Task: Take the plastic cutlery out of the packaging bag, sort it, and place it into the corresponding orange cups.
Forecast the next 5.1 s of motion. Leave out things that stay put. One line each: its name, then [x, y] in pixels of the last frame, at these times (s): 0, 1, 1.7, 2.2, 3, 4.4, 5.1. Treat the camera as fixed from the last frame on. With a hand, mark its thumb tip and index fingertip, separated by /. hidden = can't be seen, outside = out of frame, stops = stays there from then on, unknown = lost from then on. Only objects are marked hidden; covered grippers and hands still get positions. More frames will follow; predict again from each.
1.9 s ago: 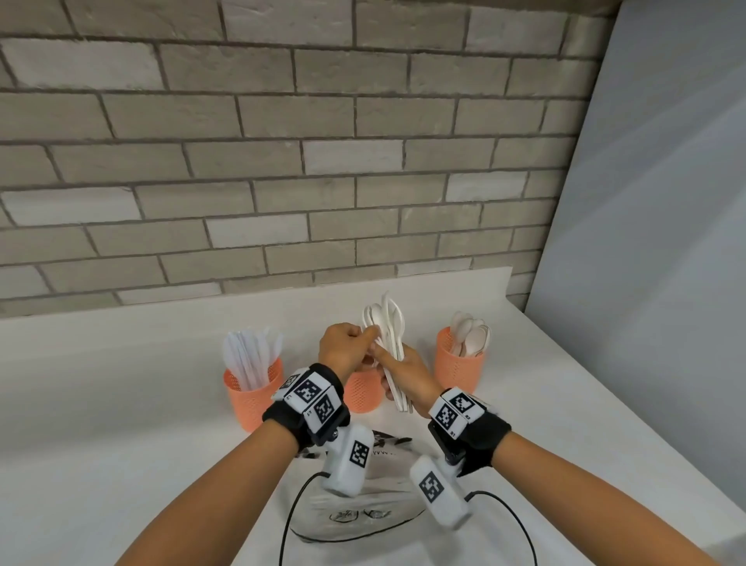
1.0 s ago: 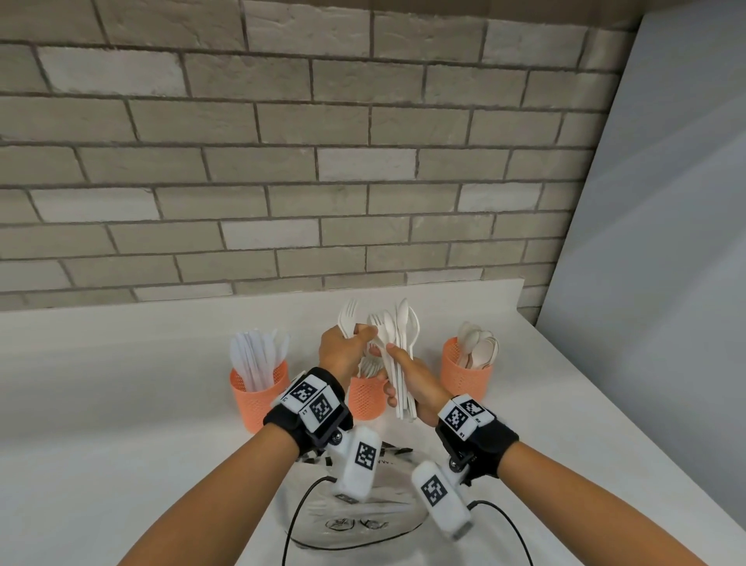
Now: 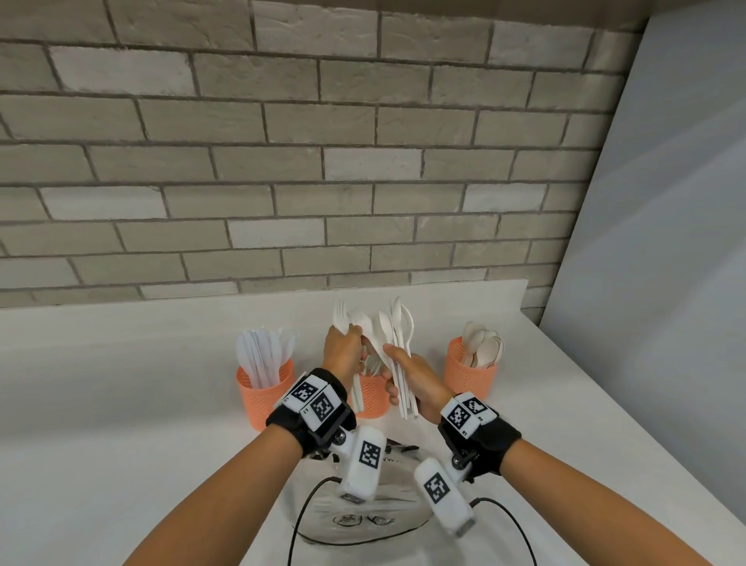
bunch of white plastic cutlery: [401, 352] [411, 350] [401, 354] [400, 351] [396, 351] [408, 351] [422, 336]
few white plastic forks: [346, 336] [377, 322] hidden hidden hidden hidden hidden
white plastic knife: hidden hidden [380, 317] [372, 304] [247, 310] hidden hidden
left hand: [355, 328]/[364, 338] [389, 319]/[394, 321] [372, 281]/[373, 290] [361, 271]/[354, 283] [236, 279]/[231, 273] [397, 294]/[381, 293] [422, 327]/[417, 331]
right hand: [382, 343]/[376, 364] [382, 354]/[380, 359] [384, 365]/[389, 367] [379, 358]/[374, 370] [376, 346]/[374, 360] [381, 350]/[373, 354] [405, 349]/[403, 350]

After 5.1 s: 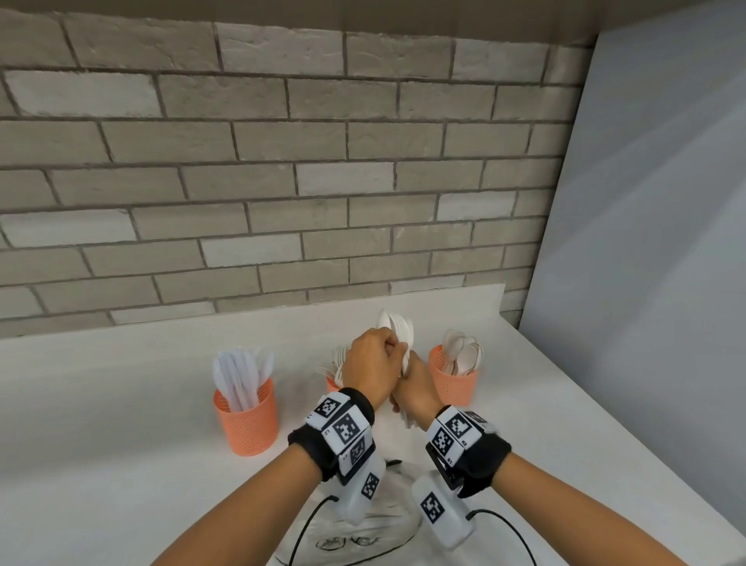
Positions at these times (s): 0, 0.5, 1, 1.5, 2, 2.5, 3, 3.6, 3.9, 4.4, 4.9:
bunch of white plastic cutlery: [401, 348] [408, 360] [398, 362] [405, 368] [402, 362] [400, 361] [402, 368] [403, 369] [406, 369] [400, 368] [443, 341]
bunch of white plastic forks: hidden [345, 327] [357, 345] [342, 349] [351, 350] [349, 352] [343, 355] [354, 346] [349, 347] [355, 354] [316, 361]
left hand: [400, 339]/[395, 343] [340, 318]/[347, 308] [386, 335]/[387, 358] [339, 324]/[351, 335] [372, 342]/[380, 354] [370, 330]/[377, 353] [336, 329]/[349, 340] [377, 341]/[382, 347] [363, 342]/[372, 356] [378, 341]/[382, 353] [333, 345]/[331, 356]
right hand: [385, 362]/[384, 362] [394, 354]/[388, 359] [383, 354]/[373, 370] [393, 358]/[377, 364] [384, 353]/[370, 361] [385, 355]/[373, 368] [385, 360]/[373, 367] [385, 355]/[370, 361] [392, 354]/[379, 367] [385, 358]/[376, 364] [418, 342]/[427, 354]

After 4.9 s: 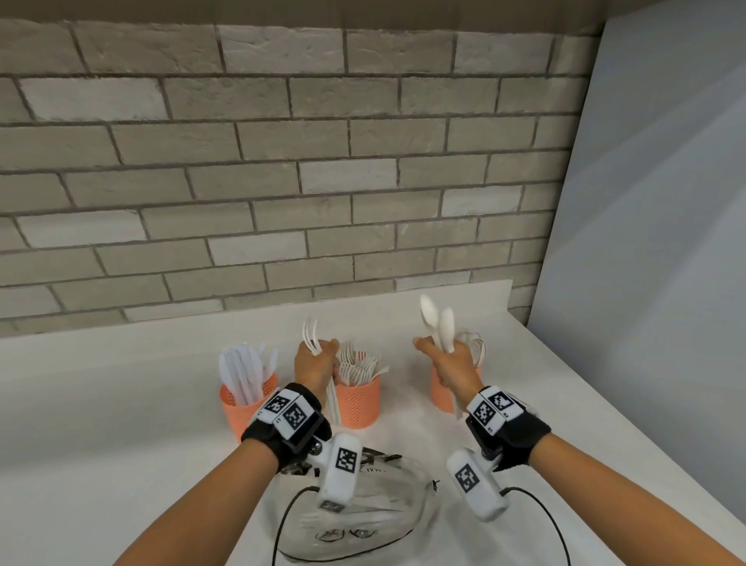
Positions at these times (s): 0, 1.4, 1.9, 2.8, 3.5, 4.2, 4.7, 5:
clear plastic packaging bag: [356, 510] [356, 510] [356, 510] [356, 510] [356, 510] [356, 510] [356, 510] [341, 497]
bunch of white plastic forks: [317, 356] [336, 328] [346, 332] hidden hidden hidden hidden hidden
left hand: [335, 341]/[332, 351] [352, 323]/[340, 314] [350, 317]/[353, 309] [377, 330]/[354, 320] [390, 351]/[357, 328] [373, 310]/[375, 311] [305, 490]/[302, 489] [304, 545]/[293, 482]
right hand: [418, 338]/[427, 349] [432, 336]/[425, 315] [444, 340]/[425, 332] [433, 346]/[442, 323] [448, 339]/[447, 323] [411, 323]/[401, 320] [354, 510]/[357, 506] [368, 542]/[348, 492]

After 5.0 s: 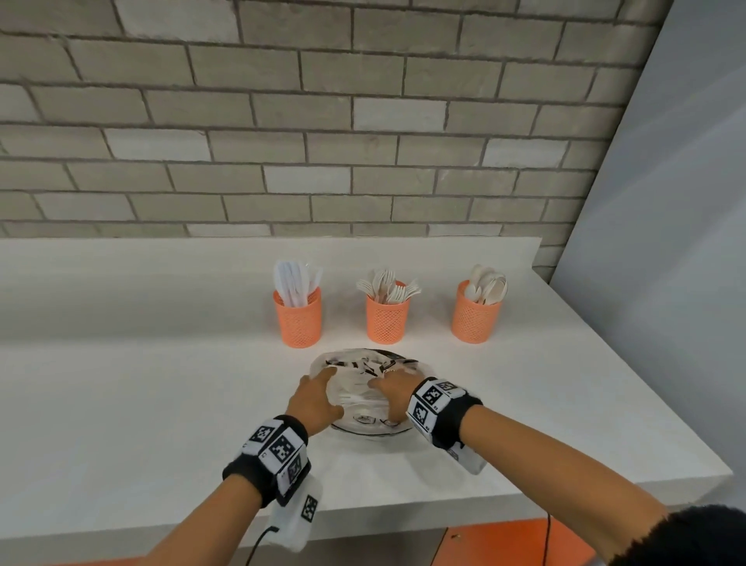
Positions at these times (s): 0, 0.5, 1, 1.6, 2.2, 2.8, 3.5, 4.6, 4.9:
clear plastic packaging bag: [367, 392] [370, 387] [367, 384] [356, 373] [355, 380] [352, 372] [364, 369] [370, 382] [370, 382]
bundle of mixed white plastic cutlery: [359, 392] [359, 392] [349, 383] [344, 370] [343, 378] [346, 369] [355, 362] [356, 384] [355, 381]
left hand: [341, 410]/[333, 369] [325, 394]/[328, 360] [326, 395]/[332, 364] [316, 384]/[329, 356] [323, 390]/[323, 360] [319, 383]/[310, 352] [330, 380]/[325, 346] [338, 390]/[335, 350] [333, 389]/[331, 353]
right hand: [390, 418]/[376, 385] [385, 400]/[371, 389] [373, 400]/[368, 374] [363, 382]/[372, 378] [349, 384]/[353, 365] [355, 381]/[362, 371] [374, 375]/[375, 372] [382, 399]/[377, 383] [375, 398]/[377, 389]

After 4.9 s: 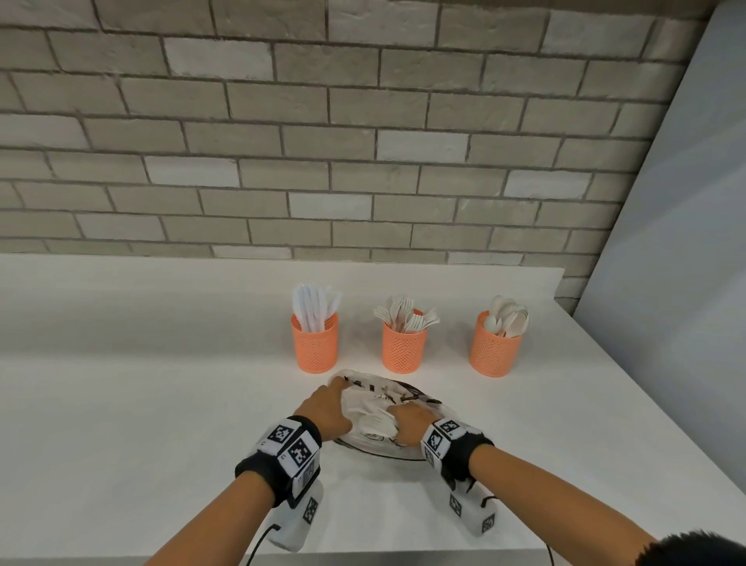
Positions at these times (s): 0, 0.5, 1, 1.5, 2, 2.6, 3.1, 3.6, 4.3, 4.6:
clear plastic packaging bag: [385, 414] [390, 407] [403, 411] [408, 400] stops
bundle of mixed white plastic cutlery: [369, 412] [381, 393] [425, 350] [463, 291] [472, 244] [464, 257] [460, 260] [450, 278] [460, 285] [459, 287]
few white plastic knives: hidden hidden hidden hidden hidden hidden hidden hidden [400, 235] [417, 253]
left hand: [347, 420]/[346, 381] [349, 414]/[348, 369] [358, 415]/[356, 377] [389, 362]/[391, 368] [434, 295]/[459, 300] [447, 296]/[461, 294] [444, 297]/[459, 294] [423, 253]/[427, 253] [425, 241]/[420, 248] [435, 261]/[439, 269]
right hand: [389, 431]/[391, 421] [387, 416]/[379, 394] [408, 357]/[408, 352] [443, 286]/[446, 285] [448, 249]/[453, 253] [442, 261]/[451, 258] [437, 270]/[440, 273] [426, 280]/[425, 285] [436, 286]/[440, 294] [431, 288]/[433, 292]

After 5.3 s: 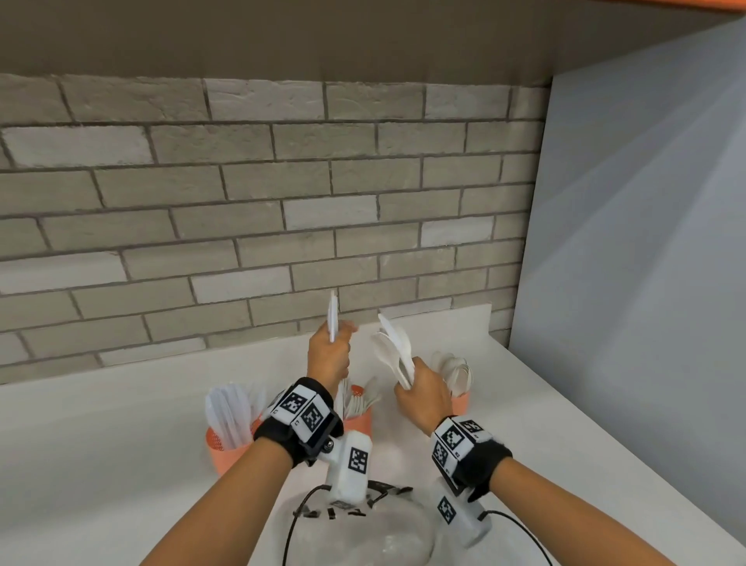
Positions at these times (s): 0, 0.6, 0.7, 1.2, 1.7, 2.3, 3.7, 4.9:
bundle of mixed white plastic cutlery: [396, 354] [396, 366] [394, 367] [380, 372] [382, 361] [374, 361] [376, 380] [383, 378]
few white plastic knives: [333, 323] [346, 320] [349, 320] [302, 298] [192, 335] [241, 415] hidden hidden
left hand: [348, 324]/[355, 330] [363, 322]/[360, 332] [374, 324]/[367, 337] [312, 292]/[325, 302] [221, 324]/[208, 354] [247, 375]/[243, 373] [352, 349]/[361, 363] [365, 356]/[366, 368]
right hand: [402, 381]/[403, 373] [403, 386]/[406, 376] [401, 383]/[403, 373] [387, 389]/[391, 384] [363, 357]/[371, 372] [354, 355]/[361, 368] [358, 362]/[347, 377] [365, 365]/[358, 380]

